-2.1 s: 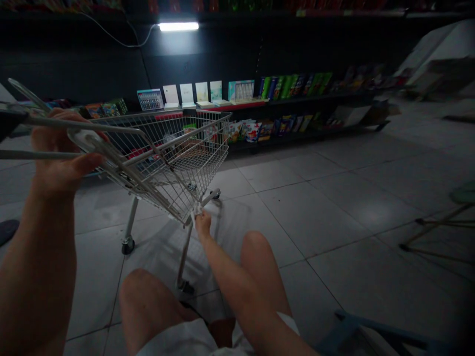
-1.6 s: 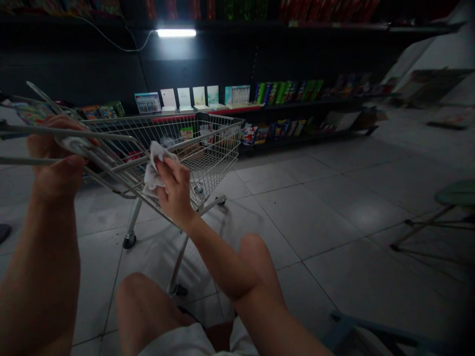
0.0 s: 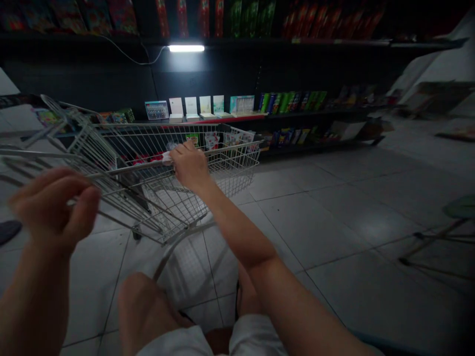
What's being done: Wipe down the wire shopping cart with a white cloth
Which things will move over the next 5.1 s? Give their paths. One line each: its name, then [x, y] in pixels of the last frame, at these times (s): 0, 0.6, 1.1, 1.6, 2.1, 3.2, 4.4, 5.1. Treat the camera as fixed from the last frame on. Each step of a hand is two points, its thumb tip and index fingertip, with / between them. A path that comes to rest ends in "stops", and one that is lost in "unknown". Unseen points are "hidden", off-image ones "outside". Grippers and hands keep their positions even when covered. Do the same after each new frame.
white cloth: [169, 158] [199, 158] [176, 171] [144, 195] [146, 197] [192, 189] [195, 224] [202, 177]
left hand: [109, 188]/[106, 192] [137, 174]/[127, 178] [141, 174]/[127, 181] [147, 174]/[134, 180] [148, 175]/[135, 182] [191, 166]/[182, 175] [154, 173]/[150, 179] [204, 160]/[194, 167]
right hand: [177, 160]/[171, 160] [209, 163]/[199, 152] [184, 183]/[173, 167] [155, 209]/[142, 200] [149, 208]/[141, 203] [195, 197]/[188, 192] [197, 221]/[191, 223] [207, 188]/[197, 180]

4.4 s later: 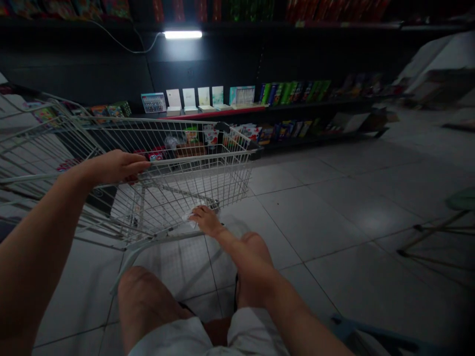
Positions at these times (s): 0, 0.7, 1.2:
white cloth: [193, 218] [200, 170] [211, 198]
left hand: [149, 166]/[145, 173] [200, 152]/[191, 160] [203, 159]/[190, 169]
right hand: [195, 215]/[189, 217] [204, 181]/[194, 173] [216, 197]/[207, 193]

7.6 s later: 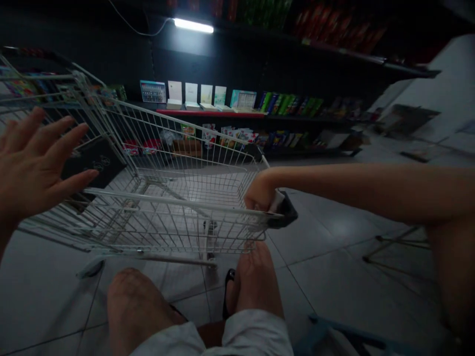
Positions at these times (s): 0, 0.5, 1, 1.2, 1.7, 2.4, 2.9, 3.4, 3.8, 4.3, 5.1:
wire shopping cart: [148, 178] [163, 171] [171, 169] [173, 169] [169, 166] [183, 169] [189, 169] [179, 169] [176, 168] [176, 169] [166, 164]
white cloth: [273, 203] [244, 222] [247, 222] [266, 200] [255, 200] [263, 199] [231, 238] [215, 240] [211, 236] [223, 219] [203, 224]
right hand: [265, 218]/[264, 216] [248, 220]/[249, 224] [252, 221]/[251, 221] [259, 209]/[260, 211] [268, 206]/[257, 211] [260, 218]/[261, 201] [230, 249]/[231, 234] [220, 250]/[214, 239] [215, 252]/[208, 246] [222, 230]/[219, 218] [202, 232]/[199, 218]

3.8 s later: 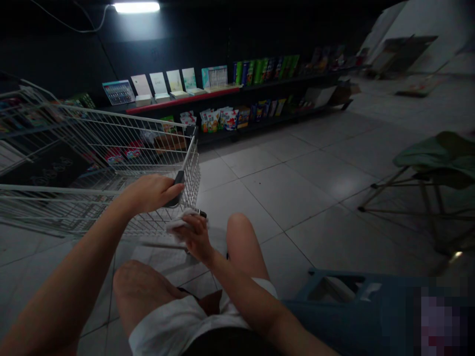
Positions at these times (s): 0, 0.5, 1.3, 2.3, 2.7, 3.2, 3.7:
wire shopping cart: [104, 170] [103, 171] [101, 168] [98, 171] [97, 171] [95, 171] [91, 177]
white cloth: [182, 223] [186, 206] [177, 214] [181, 178] [169, 153] [174, 151] [158, 169]
left hand: [184, 186]/[169, 200] [173, 189]/[157, 200] [168, 178]/[160, 187] [154, 194]/[149, 196] [155, 198]/[150, 199] [160, 195]/[156, 196] [121, 230]/[123, 225]
right hand: [189, 237]/[178, 233] [187, 216]/[181, 206] [179, 221]/[172, 210] [175, 193]/[171, 178] [169, 164]/[162, 157] [178, 152]/[172, 150] [166, 172]/[155, 168]

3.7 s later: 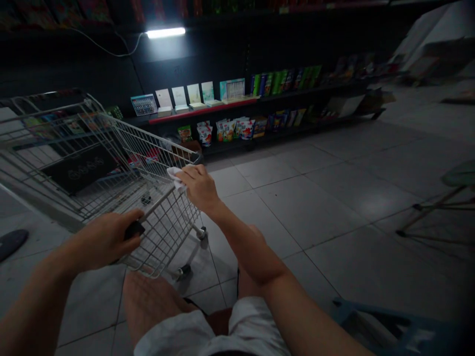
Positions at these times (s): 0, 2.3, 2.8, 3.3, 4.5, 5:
wire shopping cart: [119, 183] [129, 174] [129, 173] [130, 174] [130, 175] [128, 177]
white cloth: [177, 177] [202, 203] [215, 207] hidden [203, 169] [203, 170]
left hand: [141, 234]/[142, 229] [155, 198]/[151, 203] [156, 201]/[150, 204] [158, 199]/[152, 204] [160, 208]/[153, 211] [157, 216]/[151, 219]
right hand: [184, 180]/[174, 176] [208, 205]/[205, 193] [200, 210]/[204, 204] unknown

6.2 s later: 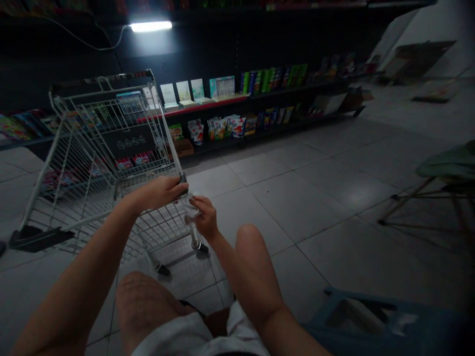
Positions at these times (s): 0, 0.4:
white cloth: [191, 207] [191, 227]
right hand: [192, 209]/[186, 199] [195, 222]/[189, 215]

